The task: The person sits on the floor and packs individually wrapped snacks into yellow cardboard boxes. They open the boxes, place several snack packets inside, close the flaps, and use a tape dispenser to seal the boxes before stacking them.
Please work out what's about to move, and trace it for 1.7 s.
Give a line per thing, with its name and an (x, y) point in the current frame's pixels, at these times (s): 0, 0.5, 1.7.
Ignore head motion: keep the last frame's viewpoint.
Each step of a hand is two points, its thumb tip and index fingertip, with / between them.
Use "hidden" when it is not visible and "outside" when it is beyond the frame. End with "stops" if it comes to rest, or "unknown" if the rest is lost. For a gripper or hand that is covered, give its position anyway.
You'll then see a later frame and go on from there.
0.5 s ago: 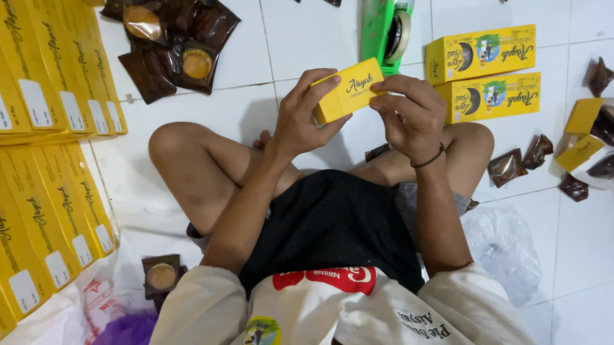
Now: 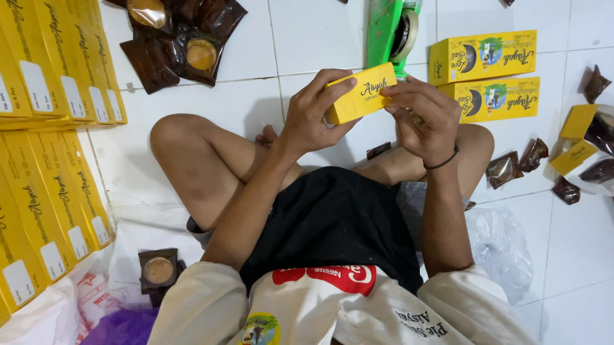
right hand: (387, 106)/(388, 112) (389, 115)/(391, 120) (398, 97)/(380, 91)

